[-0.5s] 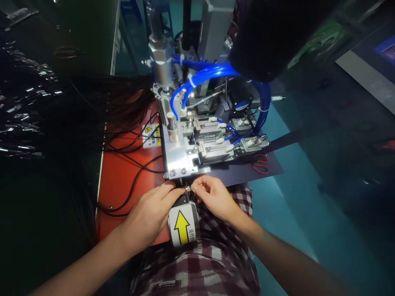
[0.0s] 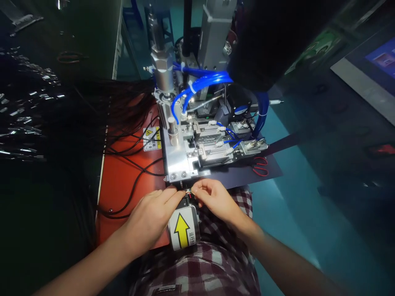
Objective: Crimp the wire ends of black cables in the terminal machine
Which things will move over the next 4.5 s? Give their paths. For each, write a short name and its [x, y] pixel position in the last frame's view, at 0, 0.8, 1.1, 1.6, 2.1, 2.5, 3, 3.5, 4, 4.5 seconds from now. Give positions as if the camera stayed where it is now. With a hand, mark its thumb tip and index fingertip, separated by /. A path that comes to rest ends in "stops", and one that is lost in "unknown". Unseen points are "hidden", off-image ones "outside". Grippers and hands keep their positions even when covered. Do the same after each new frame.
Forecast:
left hand: [176, 202]/[186, 195] [175, 204]/[185, 198] [175, 202]/[186, 196] [174, 202]/[186, 196] [175, 202]/[187, 195] [174, 202]/[186, 195] [173, 200]/[184, 198] [175, 209]/[187, 196] [171, 206]/[181, 196] [157, 225]/[158, 200]
right hand: [191, 187]/[193, 194] [191, 187]/[193, 193] [191, 186]/[193, 193] [189, 197]/[191, 203] [195, 184]/[195, 194] [192, 184]/[193, 194] [192, 186]/[195, 194] [191, 184]/[195, 195] [190, 185]/[194, 194] [194, 182]/[194, 192]

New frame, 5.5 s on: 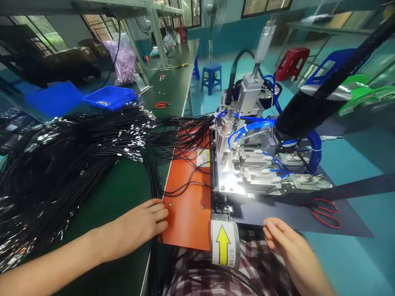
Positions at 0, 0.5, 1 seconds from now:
black cable: hidden [155, 224] [147, 217]
left hand: [154, 229]/[160, 239] [155, 213]/[152, 216] [147, 214]/[147, 218]

